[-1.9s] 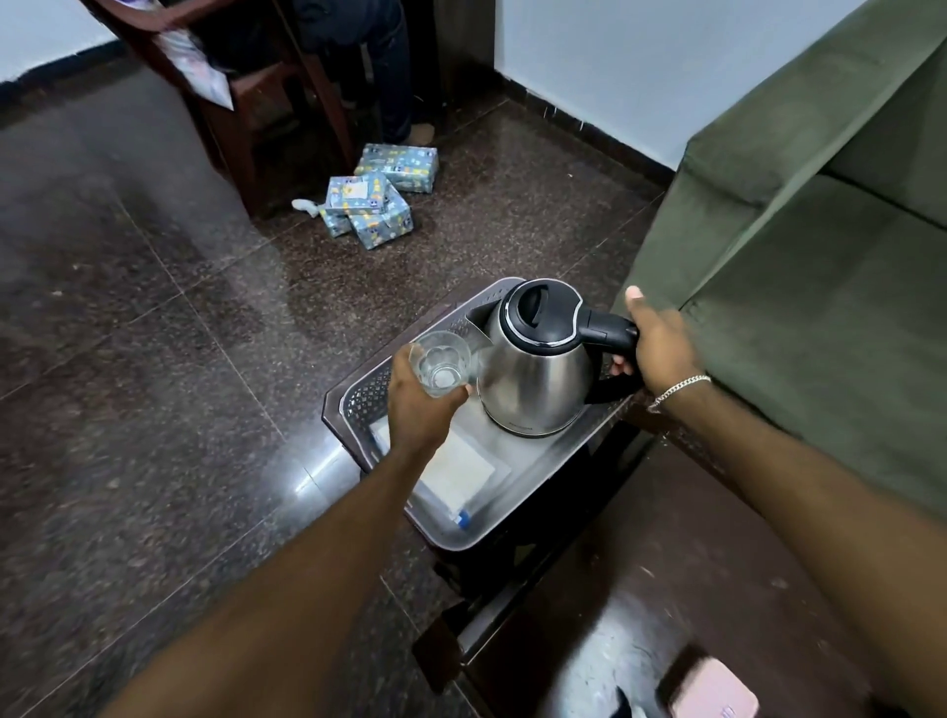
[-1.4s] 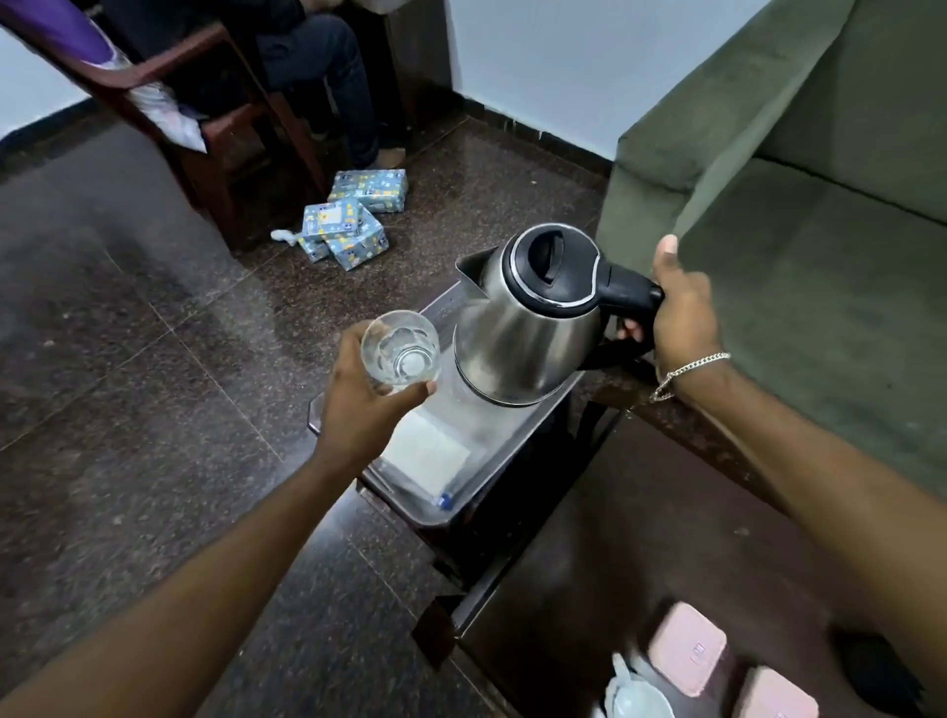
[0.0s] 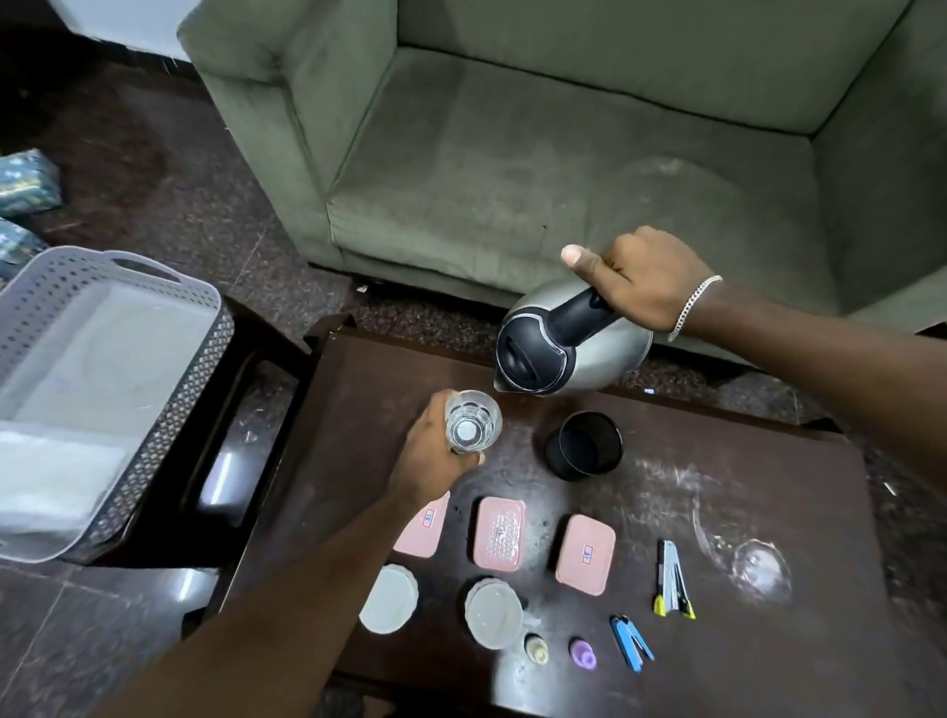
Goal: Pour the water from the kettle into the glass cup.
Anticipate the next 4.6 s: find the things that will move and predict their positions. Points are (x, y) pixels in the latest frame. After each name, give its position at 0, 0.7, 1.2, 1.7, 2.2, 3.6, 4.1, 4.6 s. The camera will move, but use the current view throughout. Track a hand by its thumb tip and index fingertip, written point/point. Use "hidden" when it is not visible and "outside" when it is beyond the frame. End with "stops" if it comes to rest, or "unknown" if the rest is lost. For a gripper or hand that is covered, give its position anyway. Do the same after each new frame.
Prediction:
steel kettle with black handle: (570, 338) (558, 371) (557, 362) (560, 358) (562, 357) (572, 344) (511, 292) (201, 239)
left hand: (479, 461)/(464, 402) (479, 471)/(443, 391) (475, 466)/(447, 394) (476, 458)/(457, 397) (481, 456)/(464, 394) (482, 458)/(466, 395) (383, 422)/(374, 340) (83, 415)/(29, 330)
right hand: (566, 248)/(622, 300) (517, 299)/(589, 318) (515, 292)/(588, 310) (511, 285)/(583, 300) (513, 286)/(590, 301) (572, 256)/(627, 289) (545, 161)/(578, 221) (230, 60)/(254, 141)

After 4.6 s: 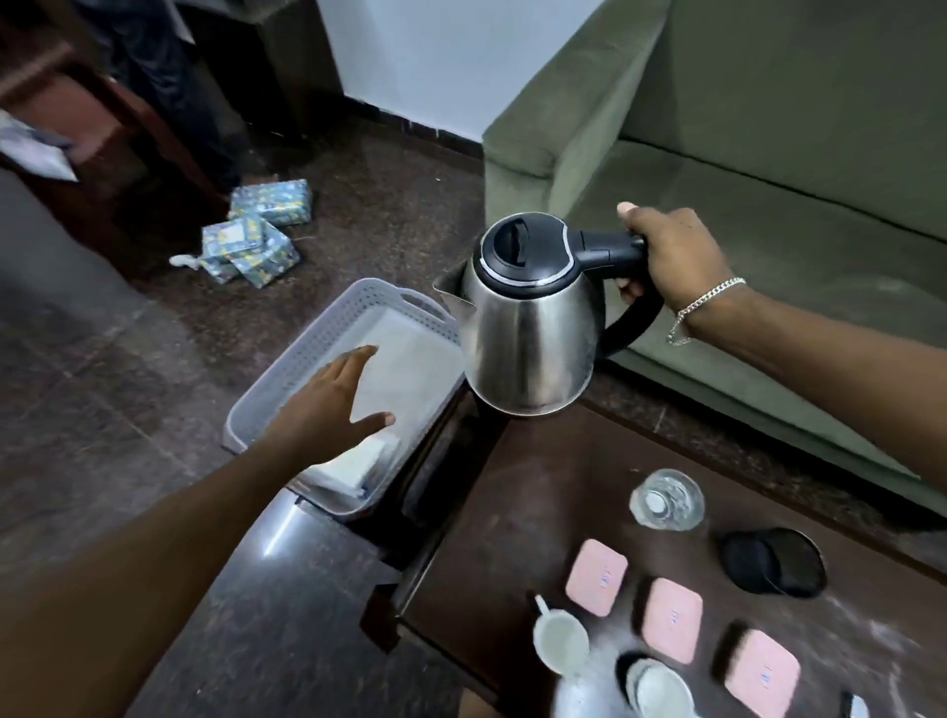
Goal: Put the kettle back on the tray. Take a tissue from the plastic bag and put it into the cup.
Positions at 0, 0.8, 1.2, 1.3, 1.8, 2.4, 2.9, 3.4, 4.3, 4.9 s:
steel kettle with black handle: (533, 315) (405, 338) (405, 339) (405, 339) (398, 341) stops
clear plastic bag with blue zipper: (352, 463) (352, 463) (352, 463) (352, 463) (352, 463) (333, 441) (321, 443) (318, 393) (864, 554) (905, 599)
white tissue: (349, 465) (349, 465) (349, 465) (349, 465) (349, 465) (333, 441) (320, 445) (314, 405) (623, 509) (904, 603)
left hand: (394, 416)/(373, 346) (349, 482)/(340, 413) (346, 482)/(334, 413) (346, 483)/(333, 414) (349, 482)/(329, 418) (324, 455)/(294, 401) (305, 441)/(296, 435) (302, 389)/(320, 392) (792, 594)/(813, 582) (779, 559)/(826, 544)
right hand: (618, 208)/(625, 267) (446, 265)/(454, 295) (444, 263)/(452, 302) (444, 262)/(454, 302) (446, 256)/(466, 304) (346, 387)/(362, 395) (344, 472)/(360, 411) (387, 420)/(377, 408) (814, 540)/(796, 552) (908, 627)/(934, 595)

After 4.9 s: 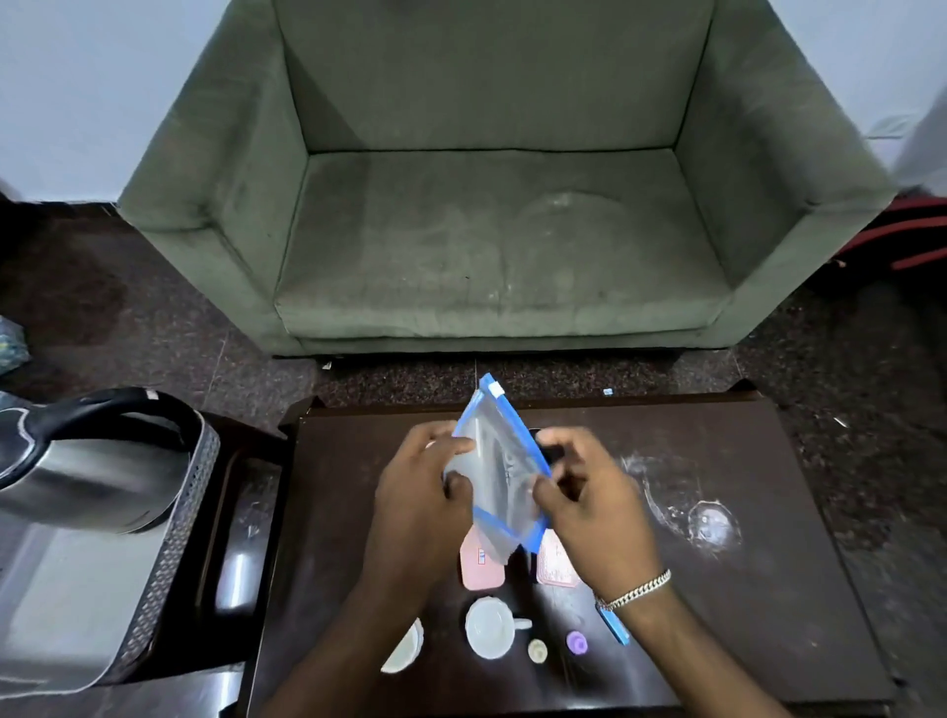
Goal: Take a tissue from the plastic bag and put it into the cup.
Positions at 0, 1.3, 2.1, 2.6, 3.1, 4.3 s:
clear plastic bag with blue zipper: (499, 471) (459, 444) (427, 483) (416, 495) (428, 489) (442, 478)
white tissue: (490, 477) (450, 467) (573, 402) (564, 450) (540, 452) hidden
left hand: (444, 483)/(471, 451) (425, 497)/(450, 425) (380, 495)/(393, 430) (370, 507)/(386, 443) (381, 497)/(395, 437) (356, 470)/(343, 397)
right hand: (536, 482)/(534, 451) (459, 478)/(456, 487) (586, 395)/(596, 382) (585, 456)/(591, 445) (561, 447)/(552, 446) (527, 451)/(547, 445)

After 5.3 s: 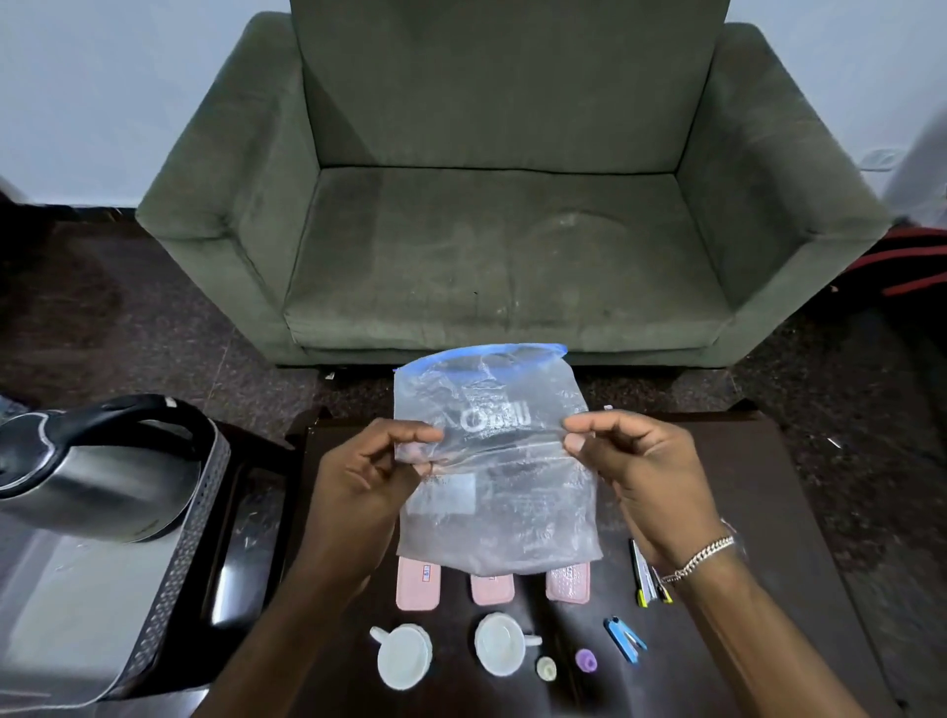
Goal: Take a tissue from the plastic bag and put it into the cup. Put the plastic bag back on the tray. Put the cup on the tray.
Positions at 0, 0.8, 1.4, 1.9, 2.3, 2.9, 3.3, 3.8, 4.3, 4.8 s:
clear plastic bag with blue zipper: (496, 462) (499, 470) (180, 551) (67, 615) (87, 606) (72, 628) stops
small white cup: (404, 656) (404, 656) (404, 656) (404, 656) (404, 656) (404, 656) (404, 656) (408, 650) (401, 650) (217, 603)
small white cup: (500, 644) (500, 644) (500, 644) (500, 644) (500, 644) (500, 644) (500, 644) (494, 642) (490, 640) (332, 592)
left hand: (427, 466)/(434, 435) (428, 425)/(410, 452) (119, 558)/(111, 516) (11, 633)/(31, 601) (81, 646)/(73, 590) (189, 587)/(172, 549) (391, 650)/(381, 598) (438, 657)/(393, 623) (420, 663)/(385, 634) (238, 619)/(197, 580)
right hand: (566, 445)/(568, 423) (557, 425)/(565, 442) (246, 525)/(246, 508) (126, 610)/(118, 615) (103, 611)/(115, 608) (247, 567)/(249, 562) (451, 621)/(453, 606) (472, 654)/(505, 609) (469, 659)/(501, 618) (295, 625)/(330, 561)

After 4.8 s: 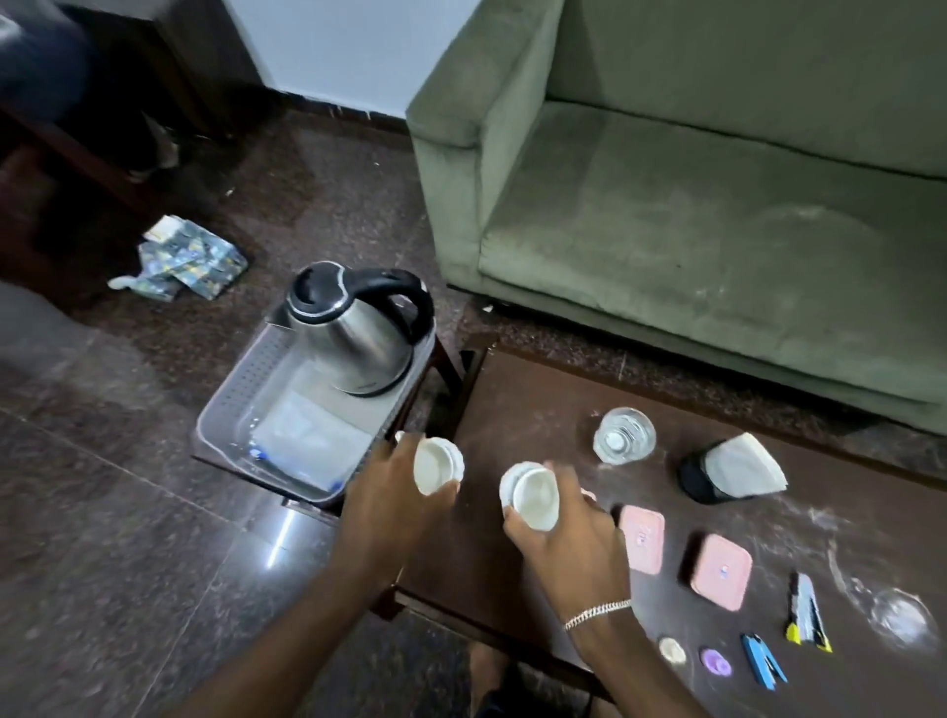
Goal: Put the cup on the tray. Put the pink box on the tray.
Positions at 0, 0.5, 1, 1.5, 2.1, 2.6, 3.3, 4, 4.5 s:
small white cup: (435, 465) (281, 385) (295, 368) stops
small white cup: (531, 494) (348, 388) (353, 402) stops
pink lidded box: (641, 539) (641, 539) (641, 539) (641, 539) (641, 539) (641, 539) (583, 513) (579, 511) (408, 433)
pink lidded box: (721, 571) (721, 571) (721, 571) (721, 571) (721, 571) (721, 571) (646, 534) (634, 532) (474, 451)
left hand: (457, 484)/(427, 440) (298, 412)/(279, 375) (294, 393)/(293, 350) (299, 400)/(296, 349) (337, 463)/(288, 439) (343, 438)/(306, 413) (557, 555)/(570, 480) (545, 530)/(572, 472) (398, 482)/(416, 397)
right hand: (509, 509)/(543, 467) (333, 413)/(353, 363) (349, 424)/(360, 372) (358, 435)/(373, 390) (348, 433)/(371, 384) (429, 441)/(457, 420) (630, 562)/(641, 512) (612, 562)/(631, 491) (453, 495)/(477, 410)

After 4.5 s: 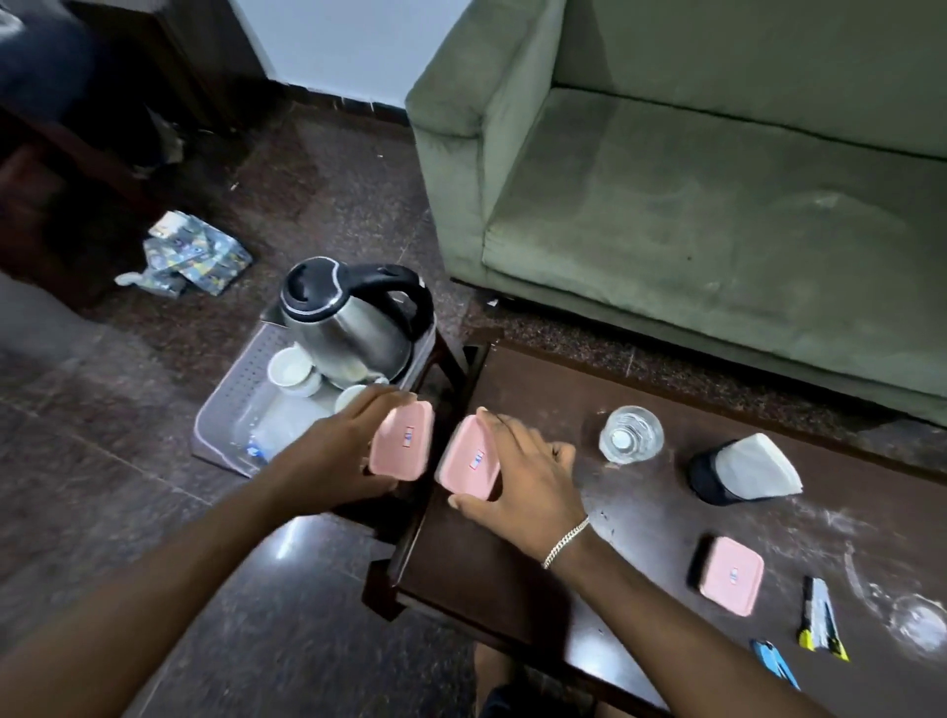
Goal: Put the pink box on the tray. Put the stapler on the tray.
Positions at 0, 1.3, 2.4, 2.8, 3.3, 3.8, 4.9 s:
pink lidded box: (401, 440) (289, 441) stops
pink lidded box: (471, 457) (322, 459) (334, 449) stops
pink lidded box: (731, 574) (731, 574) (731, 574) (731, 574) (728, 572) (716, 568) (244, 426)
grey and yellow stapler: (821, 619) (821, 619) (821, 619) (821, 619) (814, 605) (798, 600) (334, 445)
left hand: (395, 486)/(414, 399) (264, 474)/(309, 411) (367, 457)/(360, 394) (618, 542)/(616, 467) (706, 622)/(738, 542) (702, 600)/(734, 533) (239, 469)/(260, 386)
right hand: (450, 500)/(476, 413) (333, 477)/(334, 459) (429, 474)/(433, 447) (641, 550)/(649, 533) (803, 624)/(830, 619) (797, 618)/(812, 624) (322, 453)/(343, 436)

